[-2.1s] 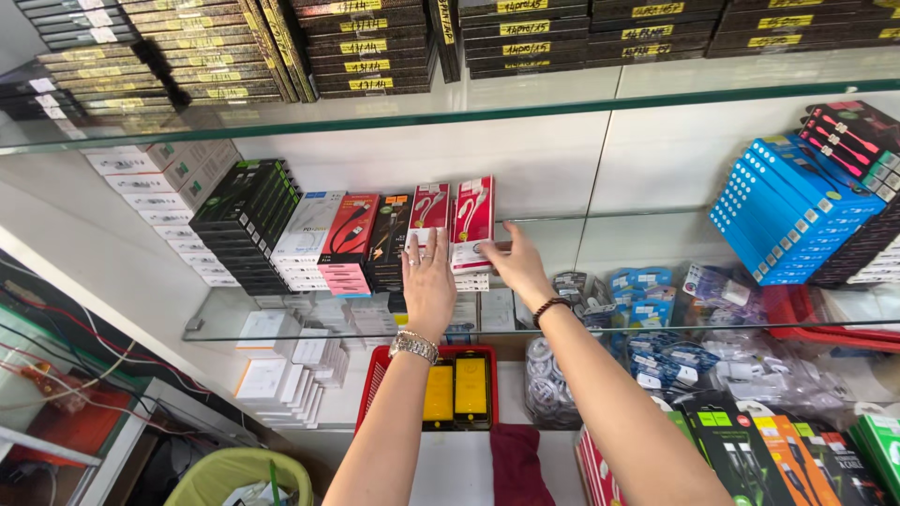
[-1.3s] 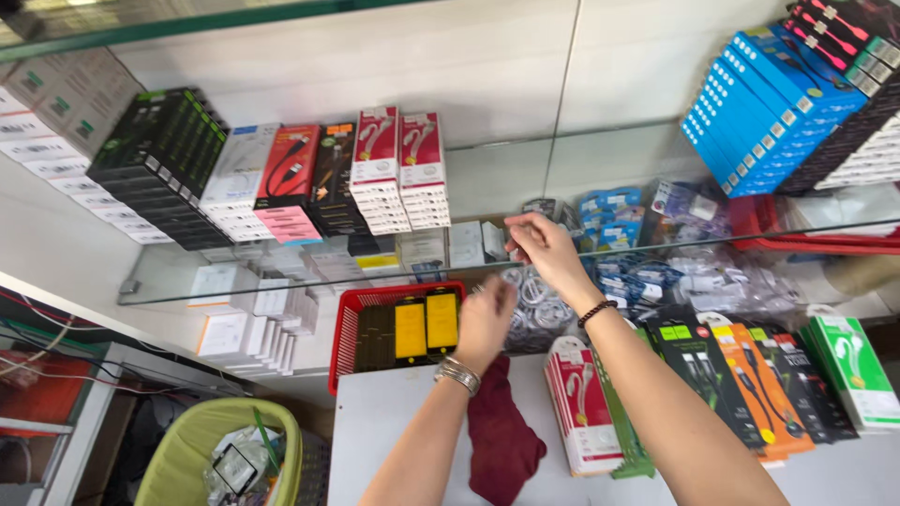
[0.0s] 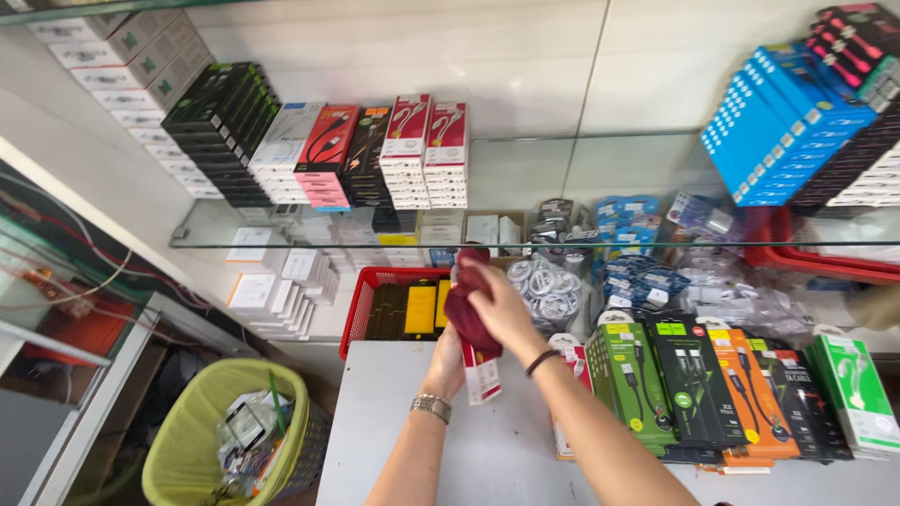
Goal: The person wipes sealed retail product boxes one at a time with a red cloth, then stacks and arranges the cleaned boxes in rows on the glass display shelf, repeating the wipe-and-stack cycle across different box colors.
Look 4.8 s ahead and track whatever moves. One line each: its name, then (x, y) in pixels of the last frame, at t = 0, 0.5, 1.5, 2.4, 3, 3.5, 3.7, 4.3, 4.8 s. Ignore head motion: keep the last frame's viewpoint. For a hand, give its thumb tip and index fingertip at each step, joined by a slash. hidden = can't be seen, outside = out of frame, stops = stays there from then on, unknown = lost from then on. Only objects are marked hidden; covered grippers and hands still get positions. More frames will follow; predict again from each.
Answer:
dark red cloth: (471, 302) (526, 291) (494, 349) (519, 268) (497, 317) (478, 361) (493, 404) (492, 362) (492, 362)
red and white cable box: (477, 354) (468, 321) (459, 293) (493, 328) (466, 294) (400, 281) (417, 279) (407, 118) (415, 121)
left hand: (451, 304)/(473, 296) (489, 295)/(485, 277) (456, 271)/(444, 260) (482, 292)/(496, 288) (456, 263)/(453, 256) (402, 267)/(408, 266) (406, 268)/(415, 264) (384, 142)/(369, 125) (405, 145)/(397, 131)
right hand: (477, 297)/(471, 263) (534, 276)/(535, 251) (479, 315)/(484, 291) (520, 274)/(524, 247) (483, 292)/(501, 266) (478, 374)/(488, 341) (474, 378)/(483, 366) (418, 154)/(438, 131) (414, 170)/(431, 133)

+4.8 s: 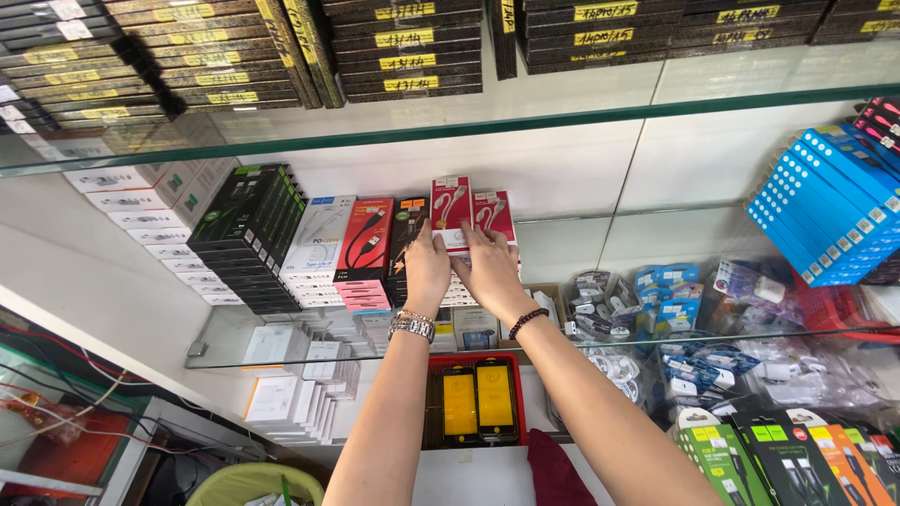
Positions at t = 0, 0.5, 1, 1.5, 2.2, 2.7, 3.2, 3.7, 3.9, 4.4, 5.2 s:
dark red cloth: (557, 472) (557, 472) (557, 472) outside (575, 464) (581, 420) (580, 426) (566, 495) outside outside outside
red and white cable box: (658, 505) (658, 505) outside (521, 441) (523, 418) (564, 437) (558, 430) (482, 414) (473, 419) (466, 268) (454, 204)
left hand: (438, 234)/(427, 218) (552, 352)/(549, 339) (654, 485)/(607, 462) (476, 403)/(481, 387) (475, 370)/(508, 361) (564, 426)/(554, 386) (531, 374)/(528, 372) (426, 389)/(439, 383) (433, 382)/(424, 383) (427, 266)/(400, 248) (437, 227)/(430, 213)
right hand: (451, 262)/(467, 222) (582, 310)/(569, 318) (644, 387)/(631, 391) outside/(535, 495) (576, 467)/(562, 432) (569, 379)/(558, 354) (566, 379)/(555, 368) (549, 438)/(559, 403) (536, 504)/(543, 459) (489, 312)/(492, 266) (457, 252)/(471, 209)

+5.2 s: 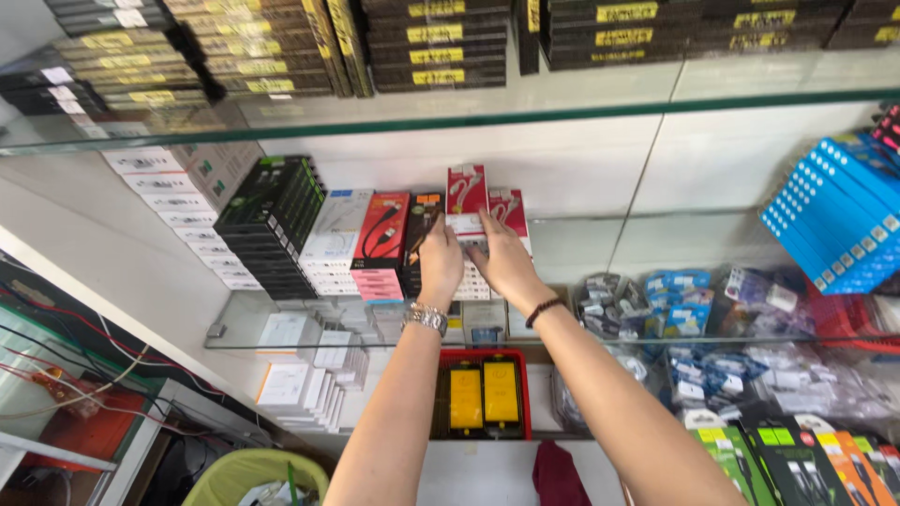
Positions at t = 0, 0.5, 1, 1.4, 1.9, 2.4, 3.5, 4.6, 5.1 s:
dark red cloth: (558, 477) (558, 477) (558, 477) outside (582, 427) (605, 418) (573, 435) (595, 404) (553, 433)
red and white cable box: outside outside outside (531, 431) (539, 438) (551, 437) (528, 403) (563, 458) (517, 409)
left hand: (448, 222)/(442, 209) (574, 357)/(571, 347) (655, 488)/(602, 464) (502, 397)/(491, 384) (501, 390)/(527, 375) (527, 388)/(535, 384) (523, 366)/(473, 360) (542, 412)/(526, 384) (494, 369)/(514, 360)
right hand: (467, 247)/(482, 205) (600, 321)/(590, 317) (635, 404)/(624, 396) outside/(547, 462) (550, 400)/(550, 352) (583, 382)/(580, 349) (547, 434)/(552, 391) (575, 354)/(566, 341) (537, 417)/(535, 370)

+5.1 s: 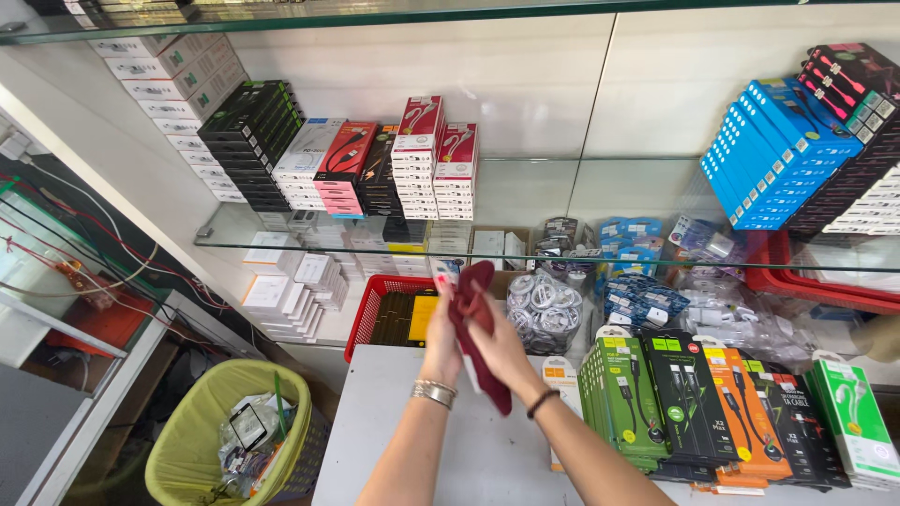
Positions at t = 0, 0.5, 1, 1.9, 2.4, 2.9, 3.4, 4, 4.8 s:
dark red cloth: (477, 330) (493, 422) (493, 422) (493, 422) (493, 422) (493, 422) (500, 411) (534, 394) (508, 328)
red and white cable box: (453, 312) (453, 315) (470, 161) (458, 142) stops
white and orange cable box: (562, 401) (562, 401) (562, 401) (562, 401) (568, 416) (531, 369) (435, 333) (464, 304) (467, 391)
left hand: (443, 285)/(465, 282) (431, 269)/(444, 272) (439, 206)/(433, 198) (465, 235)/(442, 213) (571, 360)/(545, 373) (522, 344)/(515, 333) (400, 308)/(432, 302) (433, 275)/(470, 271) (493, 329)/(507, 324)
right hand: (471, 322)/(476, 285) (490, 338)/(480, 324) (485, 184)/(499, 166) (488, 220)/(502, 194) (547, 309)/(543, 311) (558, 333)/(558, 324) (495, 416)/(486, 391) (534, 360)/(537, 333) (511, 299)/(511, 282)

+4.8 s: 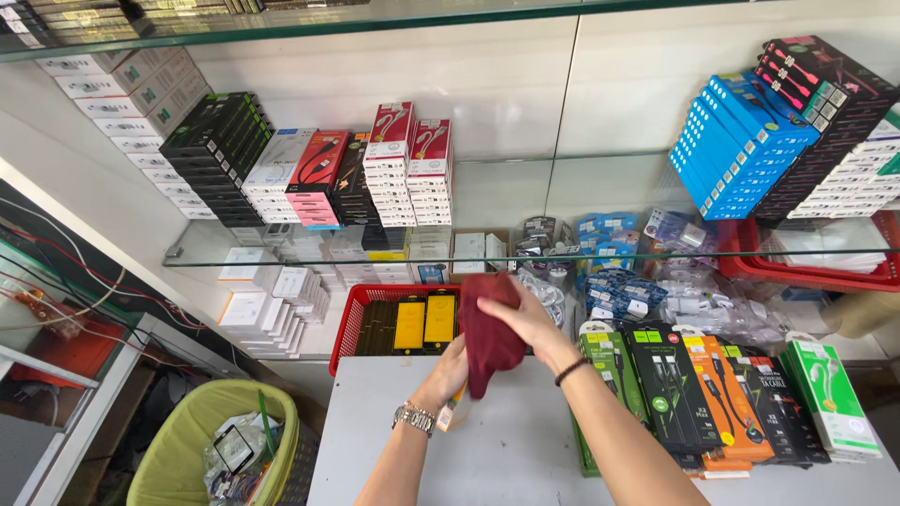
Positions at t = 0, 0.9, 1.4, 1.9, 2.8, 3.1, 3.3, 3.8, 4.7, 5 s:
dark red cloth: (489, 330) (514, 334) (492, 373) (500, 337) (489, 357) (479, 359) (483, 403) (498, 408) stops
white and orange cable box: (451, 396) (471, 332) (472, 306) (466, 343) (452, 325) (425, 306) (403, 308) (455, 221) (431, 139) (431, 139)
left hand: (476, 332)/(490, 325) (463, 301)/(468, 292) (487, 293)/(454, 276) (428, 290)/(447, 277) (442, 281)/(437, 272) (449, 291)/(389, 288) (395, 288)/(384, 282) (411, 221)/(402, 212) (392, 156)/(379, 144) (388, 151)/(367, 137)
right hand: (492, 300)/(491, 283) (510, 302)/(504, 294) (481, 335)/(495, 303) (492, 338)/(499, 303) (472, 330)/(471, 318) (467, 354)/(477, 318) (474, 411)/(481, 368) (470, 263)/(479, 233) (442, 173)/(466, 148) (440, 172)/(469, 151)

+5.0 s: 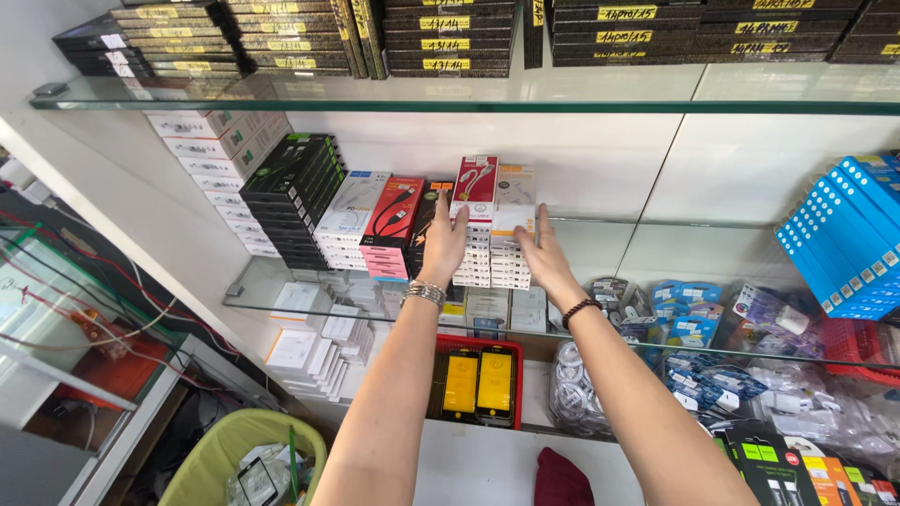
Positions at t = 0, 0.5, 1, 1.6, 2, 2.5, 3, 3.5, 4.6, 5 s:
dark red cloth: (561, 481) (561, 481) (561, 481) outside (551, 395) (603, 424) (599, 403) (565, 453) (578, 411) (588, 416)
green cable box: outside outside outside (529, 428) (563, 467) (552, 429) (571, 457) (559, 425) (565, 457) (549, 482)
left hand: (463, 204)/(441, 185) (583, 347)/(570, 326) (709, 473)/(644, 422) (474, 381)/(514, 377) (518, 386)/(543, 374) (525, 378)/(538, 374) (556, 410)/(560, 397) (528, 371)/(520, 359) (526, 379)/(551, 378) (545, 408)/(550, 410)
right hand: (515, 229)/(545, 207) (603, 354)/(588, 348) (690, 410)/(674, 400) outside/(526, 496) (534, 374)/(547, 338) (618, 389)/(610, 366) (599, 357)/(588, 350) (555, 397)/(549, 389) (546, 396)/(563, 355) (566, 380)/(565, 347)

